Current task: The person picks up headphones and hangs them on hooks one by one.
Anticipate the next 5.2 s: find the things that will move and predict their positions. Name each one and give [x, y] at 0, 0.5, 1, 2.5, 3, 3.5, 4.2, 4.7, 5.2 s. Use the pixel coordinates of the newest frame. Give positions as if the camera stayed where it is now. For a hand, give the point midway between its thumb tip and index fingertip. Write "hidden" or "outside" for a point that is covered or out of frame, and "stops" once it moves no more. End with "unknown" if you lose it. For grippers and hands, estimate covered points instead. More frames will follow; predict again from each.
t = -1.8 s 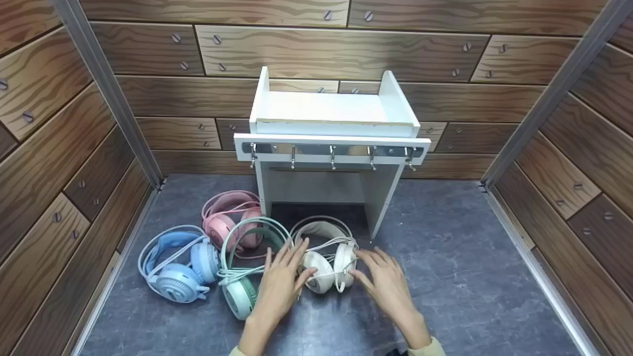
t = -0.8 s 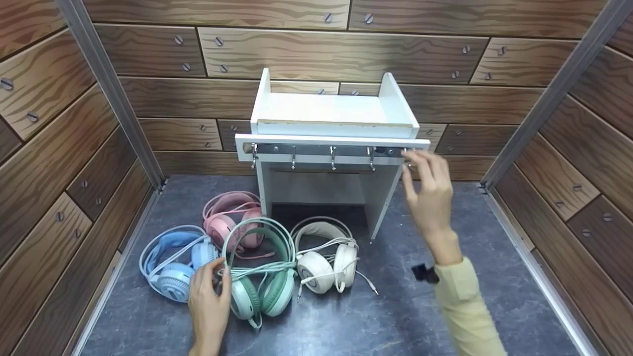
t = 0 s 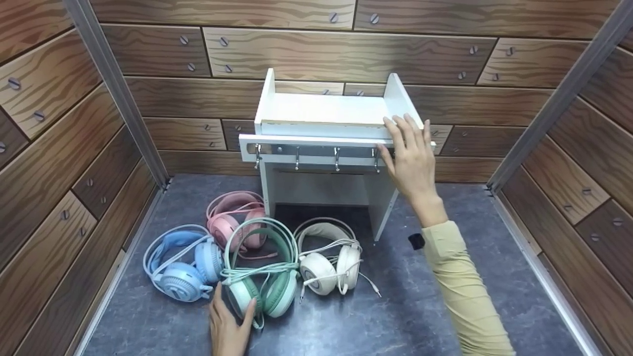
mint green headphones: [260, 270] [260, 270] [261, 270] [252, 279] [253, 271] [254, 261] [251, 237] [250, 232] [252, 224]
left hand: [249, 293] [244, 286] [247, 288] [238, 305] [239, 295] [238, 281] [234, 261] [233, 256] [236, 249]

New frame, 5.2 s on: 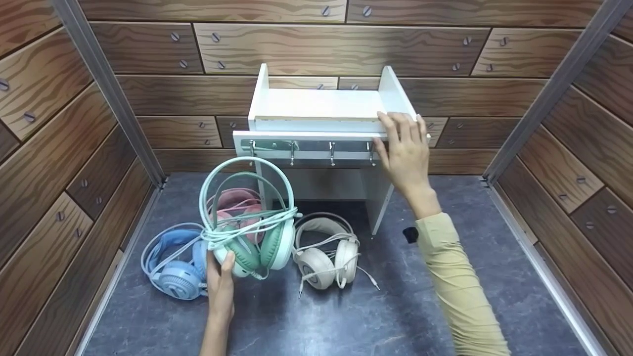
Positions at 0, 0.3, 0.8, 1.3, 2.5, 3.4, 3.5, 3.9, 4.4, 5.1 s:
mint green headphones: [248, 221] [248, 219] [249, 214] [250, 210] [251, 201] stops
left hand: [234, 246] [237, 246] [242, 240] [245, 235] [246, 231] [264, 250] [271, 251] [294, 257] [313, 260] [321, 264]

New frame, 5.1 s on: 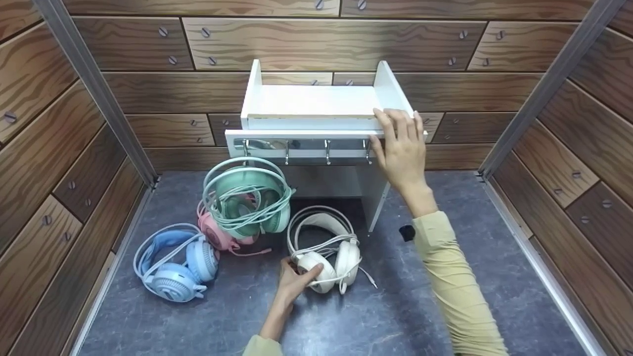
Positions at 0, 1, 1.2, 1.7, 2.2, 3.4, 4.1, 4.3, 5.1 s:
white headphones: [324, 250] [329, 253] [332, 255] [329, 255] [327, 254] [301, 228] [295, 223] [292, 219] [290, 213]
left hand: [318, 263] [321, 268] [322, 269] [316, 272] [313, 273] [288, 254] [285, 248] [283, 246] [286, 241]

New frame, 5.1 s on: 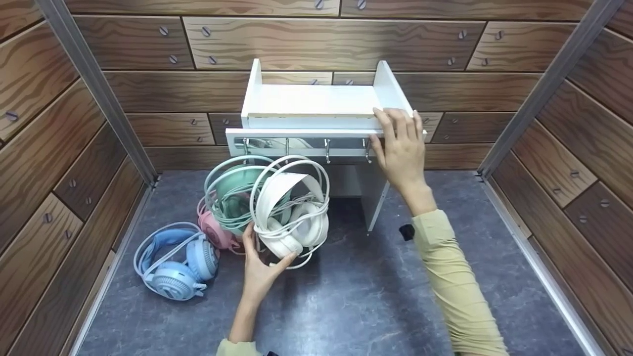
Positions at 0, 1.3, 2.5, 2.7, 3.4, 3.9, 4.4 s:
left hand: [286, 240] [250, 248] [167, 266] [165, 271] [174, 282] [179, 281] [175, 287]

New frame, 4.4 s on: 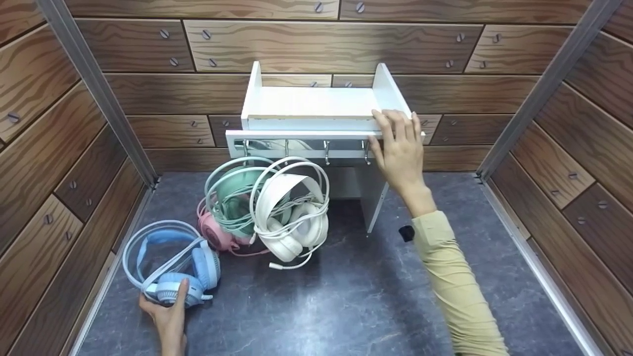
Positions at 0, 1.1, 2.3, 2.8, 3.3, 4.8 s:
light blue headphones: [172, 263] [162, 255] [209, 243] [235, 238] [255, 232] [317, 221]
left hand: [175, 288] [166, 285] [205, 279] [231, 272] [247, 266] [307, 246]

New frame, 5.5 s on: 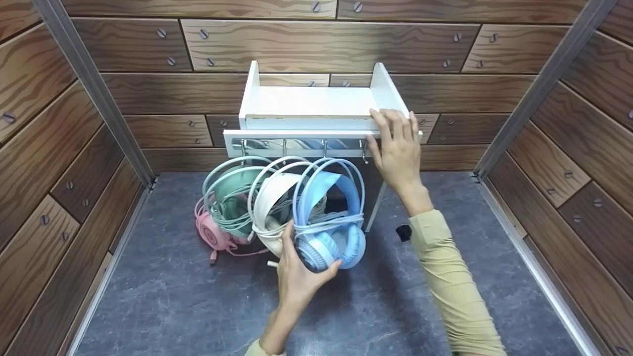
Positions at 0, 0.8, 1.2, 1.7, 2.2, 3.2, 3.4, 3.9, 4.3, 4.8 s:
left hand: [327, 244] [328, 242] [329, 243] [324, 242] [304, 246] [238, 239] [224, 236] [211, 236] stops

